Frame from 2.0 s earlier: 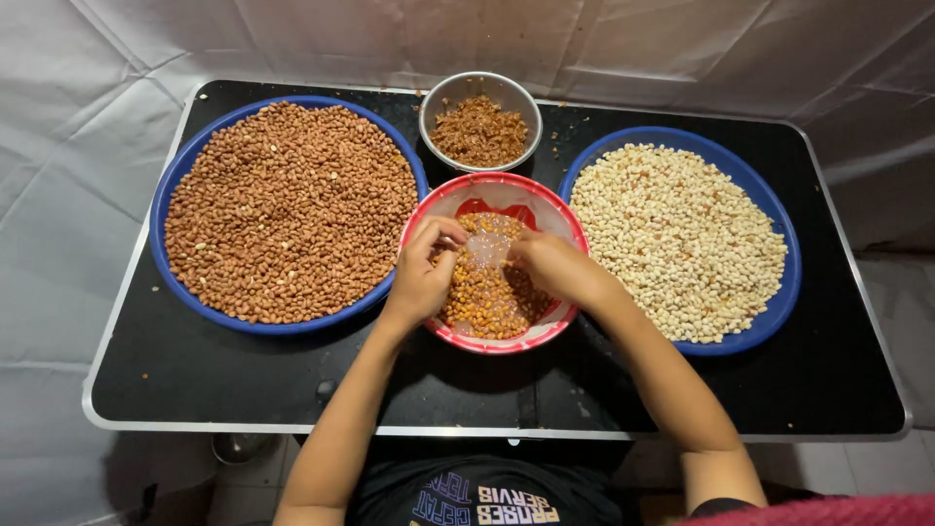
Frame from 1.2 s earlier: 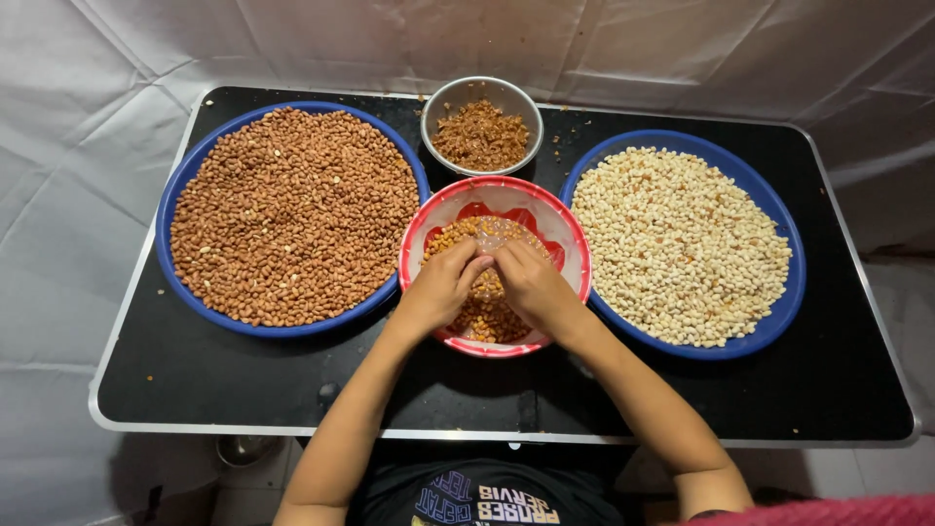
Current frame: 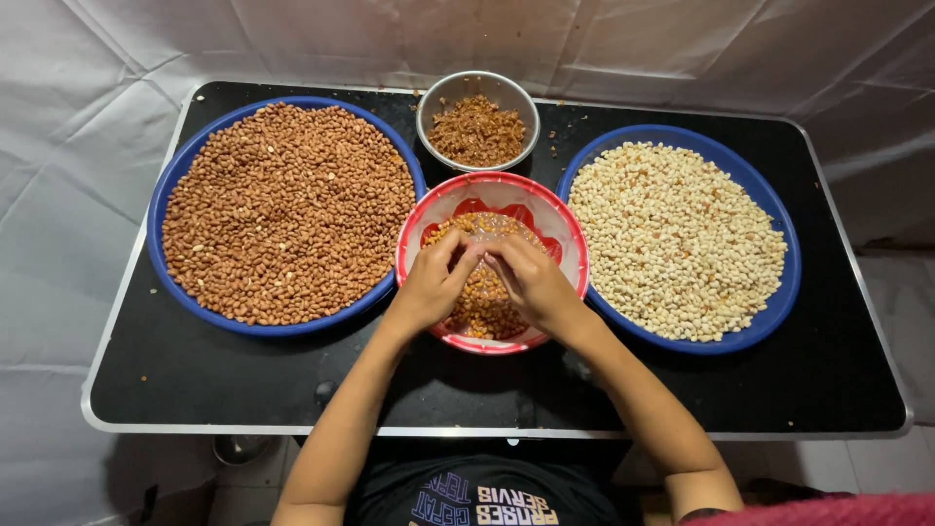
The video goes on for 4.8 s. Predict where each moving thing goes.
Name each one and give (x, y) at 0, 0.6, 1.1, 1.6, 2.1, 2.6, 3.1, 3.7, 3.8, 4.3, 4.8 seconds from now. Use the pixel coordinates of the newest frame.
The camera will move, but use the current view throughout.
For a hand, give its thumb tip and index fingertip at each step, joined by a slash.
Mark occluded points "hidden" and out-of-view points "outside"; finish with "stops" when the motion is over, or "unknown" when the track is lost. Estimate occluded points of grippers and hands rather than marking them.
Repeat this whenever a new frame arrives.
soaked peanut: (484, 254) (634, 194) hidden hidden hidden hidden hidden hidden hidden hidden hidden
left hand: (479, 248)/(475, 255) (458, 245)/(449, 240) (465, 237)/(467, 243) (478, 246)/(476, 254) (486, 257)/(487, 260) (458, 244)/(462, 243) (475, 244)/(471, 254) (470, 243)/(473, 254) (466, 243)/(469, 255) (471, 245)/(471, 260) (465, 244)/(469, 249)
right hand: (483, 259)/(475, 252) (634, 199)/(629, 188) (526, 310)/(527, 299) (502, 277)/(493, 267) (484, 258)/(476, 249) (466, 285)/(462, 274) (487, 259)/(477, 249) (478, 257)/(474, 253) (468, 256)/(466, 249) (475, 254)/(472, 251) (478, 248)/(470, 240)

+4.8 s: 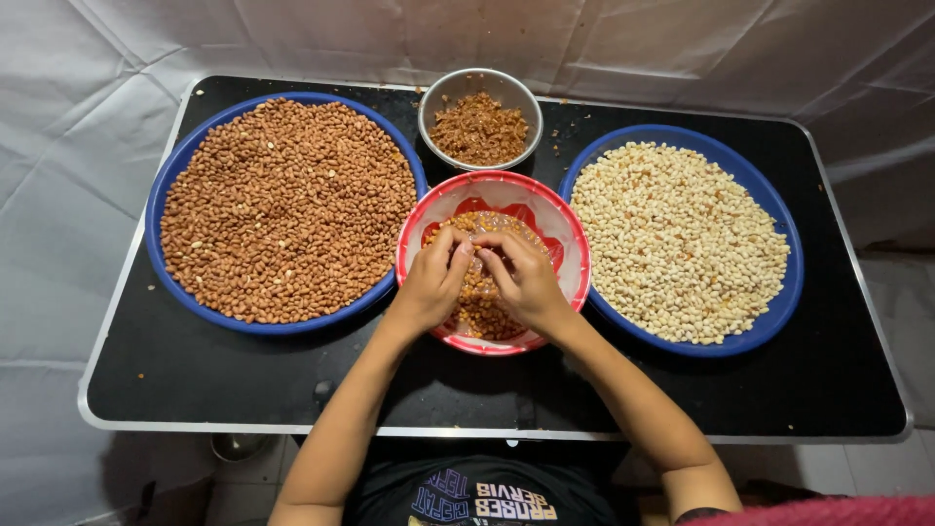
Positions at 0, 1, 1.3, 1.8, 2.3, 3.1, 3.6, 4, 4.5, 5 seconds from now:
left hand: (467, 245)/(470, 250) (485, 255)/(479, 251) (481, 252)/(475, 249) (484, 255)/(485, 247) (483, 252)/(479, 251) (484, 255)/(482, 249) (472, 252)/(473, 253) (480, 254)/(477, 255) (476, 255)/(475, 256) (469, 247)/(470, 250)

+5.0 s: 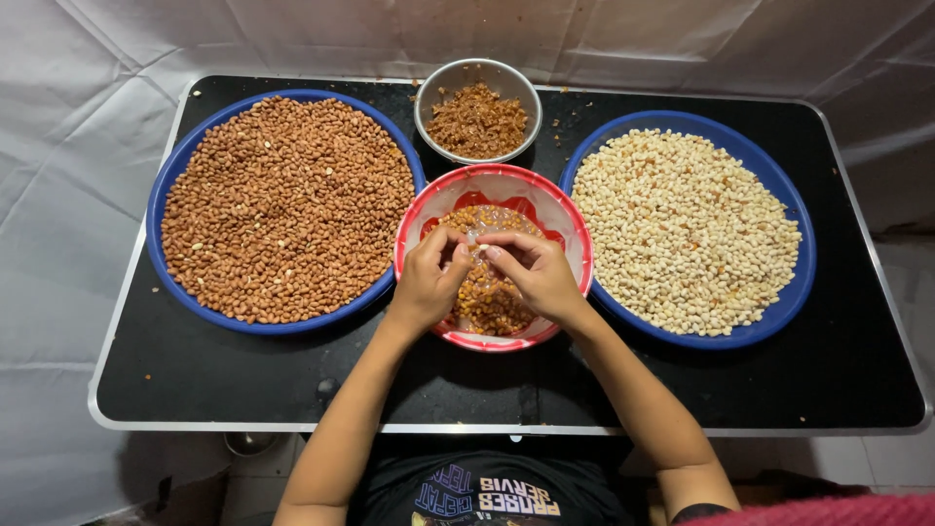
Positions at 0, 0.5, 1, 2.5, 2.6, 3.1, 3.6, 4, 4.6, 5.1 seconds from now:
soaked peanut: (484, 248) (559, 199) hidden hidden hidden hidden hidden hidden hidden hidden
soaked peanut: hidden hidden hidden (476, 249) (483, 252) (483, 249) (483, 251) (479, 252) (512, 238) hidden
left hand: (466, 244)/(467, 247) (445, 249)/(458, 232) (435, 227)/(442, 236) (466, 252)/(457, 262) (447, 246)/(464, 248) (473, 249)/(467, 257) (483, 255)/(480, 263) (478, 248)/(481, 266) (477, 248)/(466, 276) (457, 230)/(468, 231)
right hand: (488, 249)/(478, 234) (564, 202)/(556, 189) (585, 213)/(578, 190) (484, 253)/(480, 242) (483, 255)/(480, 246) (484, 250)/(481, 244) (489, 258)/(481, 257) (491, 248)/(482, 244) (518, 235)/(507, 228) (483, 267)/(481, 262)

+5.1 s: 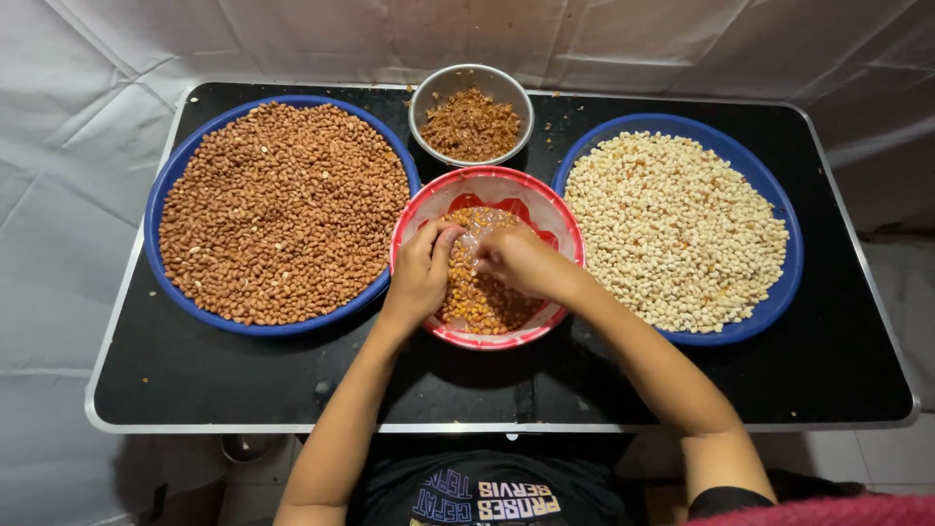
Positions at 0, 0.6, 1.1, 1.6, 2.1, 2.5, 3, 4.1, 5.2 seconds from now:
soaked peanut: hidden hidden hidden (464, 236) (473, 250) (468, 257) (468, 257) (472, 256) hidden
left hand: (452, 229)/(463, 231) (428, 224)/(432, 262) (444, 233)/(438, 261) (458, 234)/(457, 247) (475, 253)/(469, 266) (471, 258)/(473, 269) (462, 253)/(465, 270) (475, 260)/(478, 250) (428, 246)/(448, 245)
right hand: (478, 266)/(476, 261) (647, 174)/(650, 166) (465, 228)/(462, 223) (464, 246)/(455, 237) (477, 253)/(470, 252) (471, 261)/(464, 255) (473, 260)/(468, 251) (479, 252)/(472, 247) (643, 190)/(634, 179)

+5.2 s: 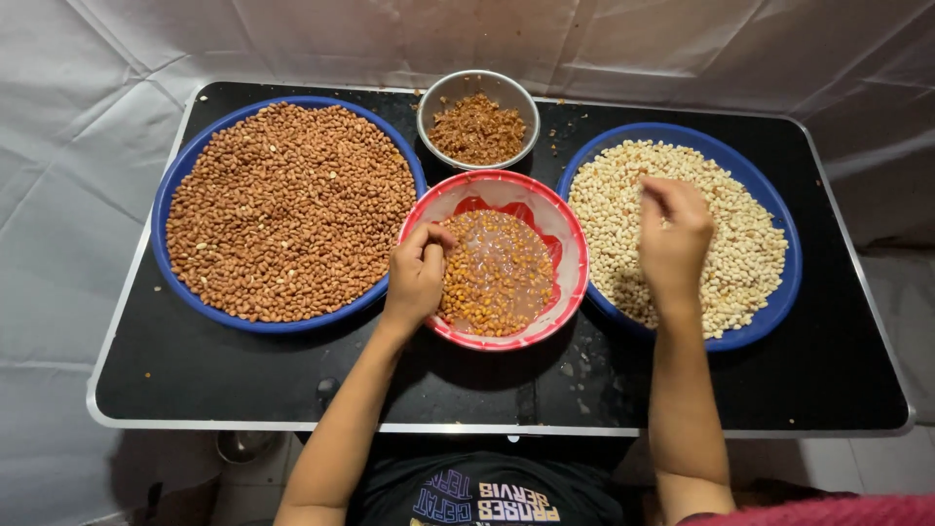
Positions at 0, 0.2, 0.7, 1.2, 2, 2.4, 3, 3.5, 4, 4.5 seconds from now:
left hand: (435, 246)/(455, 245) (434, 250)/(447, 259) (425, 225)/(437, 252) (469, 245)/(455, 258) (484, 256)/(483, 265) (476, 253)/(481, 263) (467, 246)/(474, 252) (444, 245)/(466, 242) (456, 244)/(474, 233) (450, 238)/(464, 237)
right hand: (647, 194)/(638, 184) (513, 230)/(501, 219) (460, 252)/(459, 242) (482, 256)/(476, 245) (493, 257)/(486, 258) (481, 258)/(475, 251) (502, 247)/(493, 241) (625, 207)/(622, 198) (485, 259)/(484, 255) (486, 241)/(482, 235)

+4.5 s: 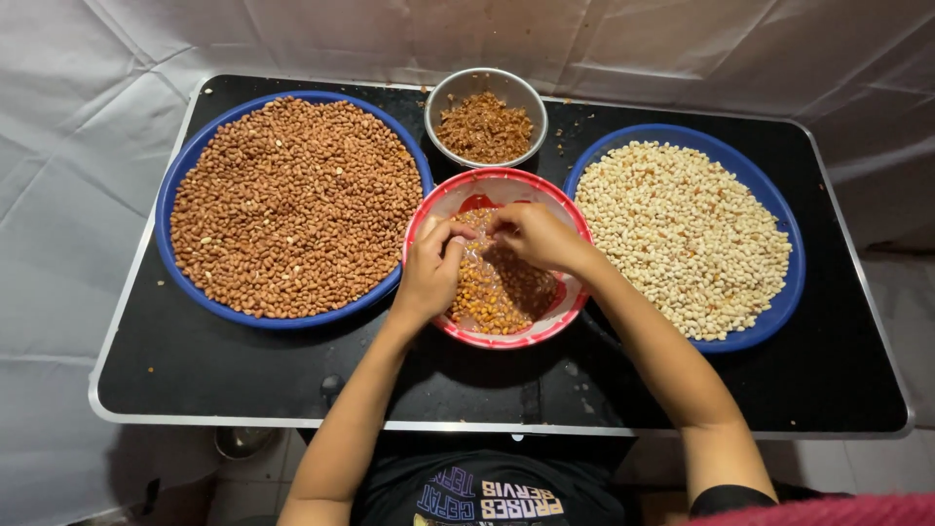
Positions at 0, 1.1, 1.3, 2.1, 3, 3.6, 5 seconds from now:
left hand: (460, 236)/(474, 235) (472, 109)/(477, 85) (459, 101)/(482, 85) (471, 281)/(458, 248) (470, 254)/(484, 245) (438, 212)/(449, 207) (423, 207)/(438, 201)
right hand: (494, 240)/(490, 234) (547, 79)/(530, 67) (539, 102)/(512, 92) (510, 252)/(507, 245) (480, 107)/(498, 86) (474, 319)/(471, 314) (460, 233)/(456, 227)

